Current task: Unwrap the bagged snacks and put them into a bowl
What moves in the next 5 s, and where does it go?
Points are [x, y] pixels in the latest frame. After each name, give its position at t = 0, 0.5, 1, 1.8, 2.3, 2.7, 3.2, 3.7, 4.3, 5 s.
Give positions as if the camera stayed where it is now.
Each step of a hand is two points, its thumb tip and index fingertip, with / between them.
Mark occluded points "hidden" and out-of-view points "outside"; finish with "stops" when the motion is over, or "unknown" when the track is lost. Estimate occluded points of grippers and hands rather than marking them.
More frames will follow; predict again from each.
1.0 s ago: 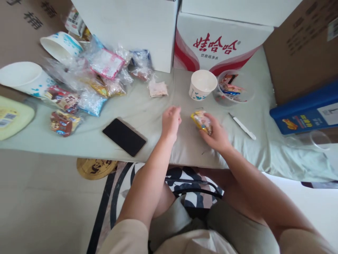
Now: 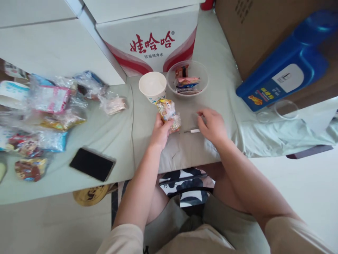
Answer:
yellow snack bars: [168, 113] [163, 114] [163, 114] [173, 120] [176, 122] [176, 122] [173, 120] [170, 121] [180, 129] [179, 129]
clear plastic wrap sheet: [171, 116] [167, 117] [166, 117] [175, 124] [177, 126] [177, 126] [176, 123] [174, 125] [179, 129] [180, 129]
small white knife: [194, 131] [195, 120] [178, 129] [198, 125] stops
left hand: [175, 119]/[169, 113] [170, 120]/[164, 114] [170, 122]/[165, 113] [178, 126]/[173, 117] [179, 128]/[176, 120] [180, 128]/[178, 120] [179, 127]/[170, 111] [173, 122]/[162, 108] [175, 129]/[173, 123] [175, 135]/[169, 123]
right hand: [200, 119]/[195, 115] [199, 124]/[192, 120] [180, 131]/[186, 128] [185, 134]/[182, 127] [186, 132]/[185, 132] [185, 132]/[184, 133] [184, 135]/[183, 130] [186, 133]/[184, 131] [200, 129]/[196, 130] [204, 128]/[199, 127]

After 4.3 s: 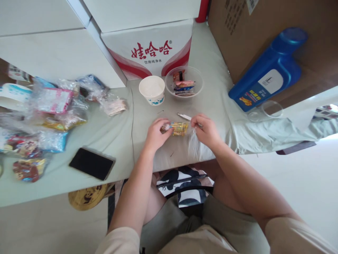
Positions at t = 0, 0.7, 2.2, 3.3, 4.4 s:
left hand: [172, 128]/[171, 123] [173, 134]/[167, 123] [169, 134]/[167, 129] [169, 135]/[169, 133] [162, 130]/[161, 126]

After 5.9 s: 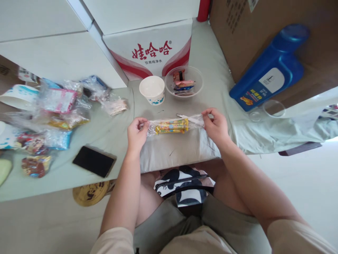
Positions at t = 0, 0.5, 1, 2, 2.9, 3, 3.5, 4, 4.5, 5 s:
yellow snack bars: [172, 127] [172, 126] [173, 125] [174, 125] [172, 130] [172, 129] [172, 126] [173, 129] [169, 129] [166, 129]
clear plastic wrap sheet: [173, 126] [173, 124] [173, 124] [172, 124] [170, 126] [171, 125] [170, 123] [170, 128] [164, 126] [161, 128]
left hand: [148, 122]/[146, 122] [150, 122]/[146, 129] [151, 122]/[149, 127] [149, 125]/[147, 123] [143, 119]/[138, 124] [142, 118]/[138, 124] [140, 117]/[136, 123] [155, 124]/[149, 129] [134, 117]/[136, 123] [136, 118]/[129, 119]
right hand: [203, 115]/[201, 115] [199, 118]/[202, 112] [202, 116]/[201, 113] [198, 120]/[197, 118] [202, 116]/[202, 119] [203, 113]/[202, 117] [205, 113]/[204, 116] [192, 125]/[191, 115] [191, 124]/[189, 119] [191, 126]/[187, 126]

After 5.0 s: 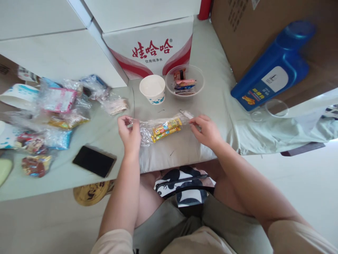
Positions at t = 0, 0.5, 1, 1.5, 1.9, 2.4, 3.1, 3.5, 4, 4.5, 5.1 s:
yellow snack bars: [166, 129] [167, 132] [166, 131] [165, 131] [166, 133] [165, 132] [179, 134] [190, 125] [190, 120] [199, 105] [186, 79]
clear plastic wrap sheet: [161, 128] [169, 129] [167, 127] [164, 129] [164, 129] [163, 129] [163, 131] [158, 125] [145, 124] [158, 123] [155, 131]
left hand: [136, 118]/[129, 119] [160, 129]/[158, 131] [158, 127]/[156, 131] [159, 127]/[157, 131] [162, 128]/[158, 131] [160, 121]/[154, 132] [141, 113]/[142, 125] [121, 115]/[123, 125] [100, 122]/[103, 133] [122, 116]/[121, 126] [130, 114]/[131, 126]
right hand: [192, 125]/[188, 126] [188, 131]/[184, 132] [185, 134]/[182, 136] [184, 136]/[181, 137] [185, 137]/[181, 137] [179, 134]/[176, 128] [170, 132]/[173, 121] [194, 116]/[181, 113] [193, 115]/[187, 109] [203, 91]/[195, 97] [173, 118]/[178, 107]

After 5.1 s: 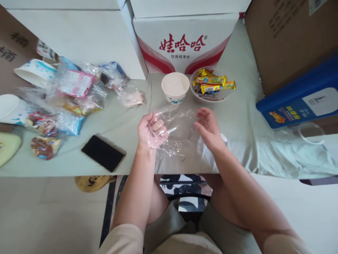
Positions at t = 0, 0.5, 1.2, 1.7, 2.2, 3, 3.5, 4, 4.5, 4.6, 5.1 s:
clear plastic wrap sheet: [173, 133] [179, 127] [183, 127] [183, 127] [184, 126] [184, 125] [185, 126] [185, 128] [185, 128] [186, 132] [177, 161]
left hand: [150, 110]/[150, 124] [134, 111]/[138, 127] [164, 119]/[155, 110] [158, 115]/[155, 112] [162, 117]/[159, 113] [158, 116]/[157, 114] [164, 119]/[164, 117] [166, 121]/[163, 114] [162, 118]/[159, 121] [161, 118]/[157, 121] [181, 129]/[173, 133]
right hand: [195, 122]/[201, 111] [207, 121]/[213, 105] [205, 123]/[216, 105] [215, 120]/[217, 114] [219, 119]/[221, 114] [215, 122]/[214, 118] [211, 124]/[210, 123] [210, 126]/[208, 120] [213, 126]/[214, 129] [214, 125]/[215, 130] [196, 142]/[189, 135]

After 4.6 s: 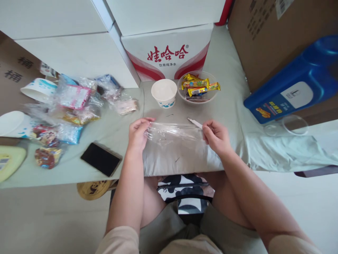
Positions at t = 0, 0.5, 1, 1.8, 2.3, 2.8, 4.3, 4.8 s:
clear plastic wrap sheet: [174, 133] [168, 162] [184, 154] [170, 138] [174, 138] [174, 143] [178, 143] [177, 145]
left hand: [151, 122]/[148, 126] [171, 132]/[164, 136] [153, 116]/[158, 120] [174, 123]/[173, 124] [169, 120]/[169, 123] [164, 118]/[165, 122] [176, 129]/[176, 128] [179, 130]/[177, 130]
right hand: [200, 125]/[202, 130] [184, 143]/[179, 137] [179, 146]/[177, 147] [178, 138]/[179, 127] [184, 137]/[182, 128] [180, 136]/[180, 135] [180, 136]/[182, 140] [179, 138]/[181, 142]

